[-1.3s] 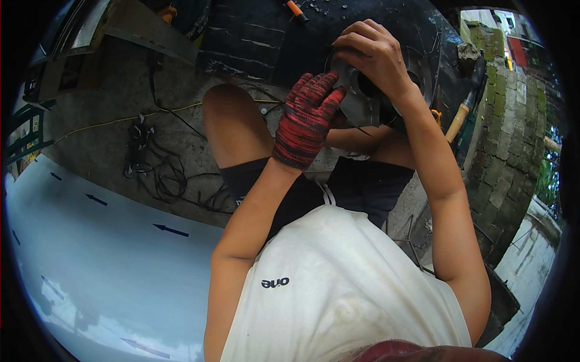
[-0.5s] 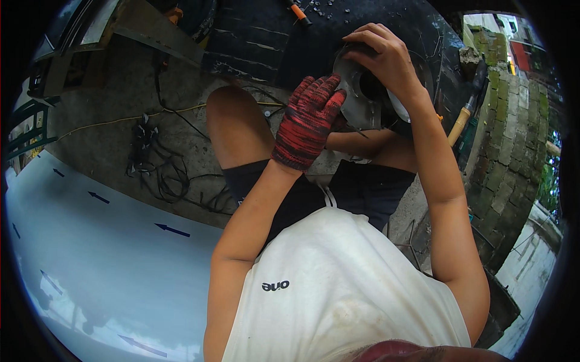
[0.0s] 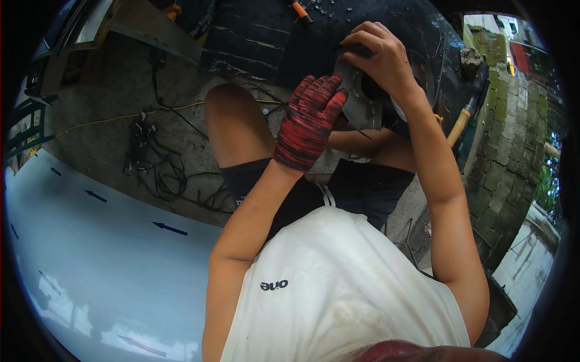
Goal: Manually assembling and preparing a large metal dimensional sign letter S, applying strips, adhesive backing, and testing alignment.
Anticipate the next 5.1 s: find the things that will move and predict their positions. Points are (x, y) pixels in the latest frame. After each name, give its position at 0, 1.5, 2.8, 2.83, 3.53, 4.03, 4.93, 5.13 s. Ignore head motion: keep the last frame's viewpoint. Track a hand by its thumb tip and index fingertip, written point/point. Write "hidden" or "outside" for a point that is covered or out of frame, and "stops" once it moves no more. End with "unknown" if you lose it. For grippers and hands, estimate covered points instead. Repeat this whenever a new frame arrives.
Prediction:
metal channel letter S with side strip: (362, 101) (388, 75) (366, 62) (366, 61) (356, 99) (404, 99) (384, 72) (385, 73)
left hand: (338, 119)/(349, 92) (331, 114)/(344, 90) (327, 113)/(341, 89) stops
right hand: (343, 56)/(347, 43) (374, 27)/(372, 16) (318, 5)/outside (316, 6)/outside (355, 45)/(360, 42) (343, 55)/(347, 51) outside outside

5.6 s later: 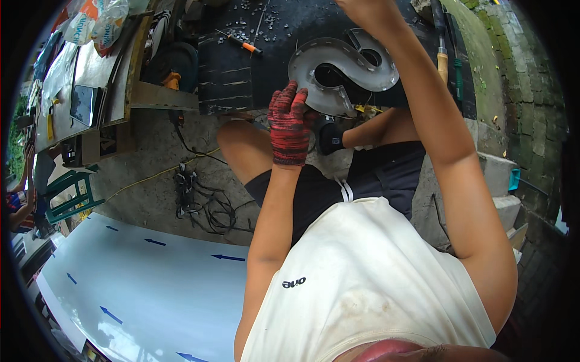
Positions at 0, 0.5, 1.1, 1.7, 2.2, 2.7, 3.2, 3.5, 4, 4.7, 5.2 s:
metal channel letter S with side strip: (344, 63) (327, 53) (319, 52) (320, 52) (320, 51) (340, 61) (344, 65) stops
wooden-handled soldering iron: (441, 43) (441, 43) (441, 43) (441, 43) (441, 43) (441, 43) (441, 43) (440, 41) (440, 42) (404, 29) (368, 32)
thin metal flux applicator: hidden (312, 64) (307, 65) (312, 66) (312, 64) (291, 12) outside outside outside outside hidden
right hand: outside (326, 63)/(328, 54) (319, 64)/(323, 56) (326, 65)/(328, 58) (328, 63)/(330, 55) outside outside (437, 50)/(451, 48) (437, 64)/(438, 66) (455, 40)/(449, 23) (411, 23)/(399, 10)

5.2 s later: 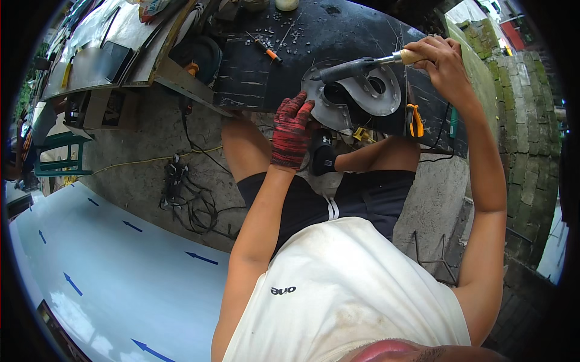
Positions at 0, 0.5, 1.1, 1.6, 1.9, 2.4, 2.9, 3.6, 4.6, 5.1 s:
wooden-handled soldering iron: (379, 62) (371, 59) (369, 60) (368, 59) (368, 59) (367, 59) (370, 59) (368, 59) (370, 57) (437, 55)
right hand: (418, 59)/(410, 46) (409, 56)/(400, 45) (410, 57)/(400, 43) (407, 52)/(397, 41) (409, 56)/(397, 42) (406, 54)/(397, 43) (411, 52)/(400, 42) (407, 55)/(397, 42) (408, 53)/(398, 41) (458, 83)/(461, 75)

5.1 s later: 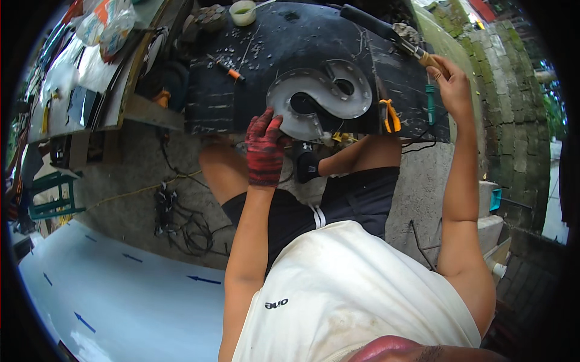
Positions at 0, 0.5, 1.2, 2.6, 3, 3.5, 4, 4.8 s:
metal channel letter S with side strip: (319, 93) (318, 93) (321, 91) (314, 86) (301, 78) (302, 84) (313, 87) (313, 86)
wooden-handled soldering iron: (404, 43) (422, 67) (414, 68) (421, 73) stops
right hand: (430, 69)/(432, 60) (423, 97)/(431, 91) (414, 93)/(424, 89) unknown

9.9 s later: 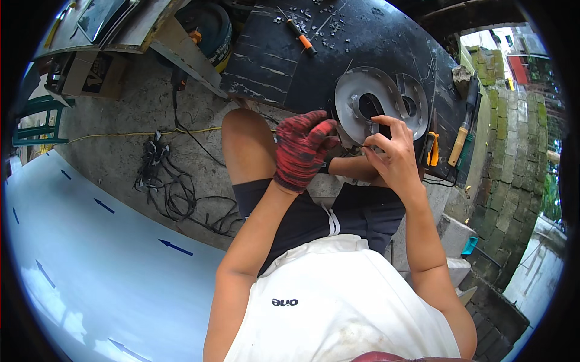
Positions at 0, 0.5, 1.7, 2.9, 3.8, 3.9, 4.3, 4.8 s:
metal channel letter S with side strip: (382, 95) (382, 96) (382, 95) (367, 91) (363, 87) (366, 89) (390, 112) (370, 100)
left hand: (336, 141)/(337, 123) (341, 144)/(347, 117) (340, 144)/(346, 117) (335, 143)/(341, 118) (335, 143)/(342, 118) (336, 143)/(341, 118) (335, 142)/(339, 118) (331, 141)/(336, 117)
right hand: (367, 150)/(371, 144) (367, 151)/(370, 145) (367, 154)/(371, 146) (326, 26)/(319, 23) (315, 25)/(314, 19) (329, 37)/(329, 30) (339, 99)/(340, 93) (366, 51)/(369, 44)

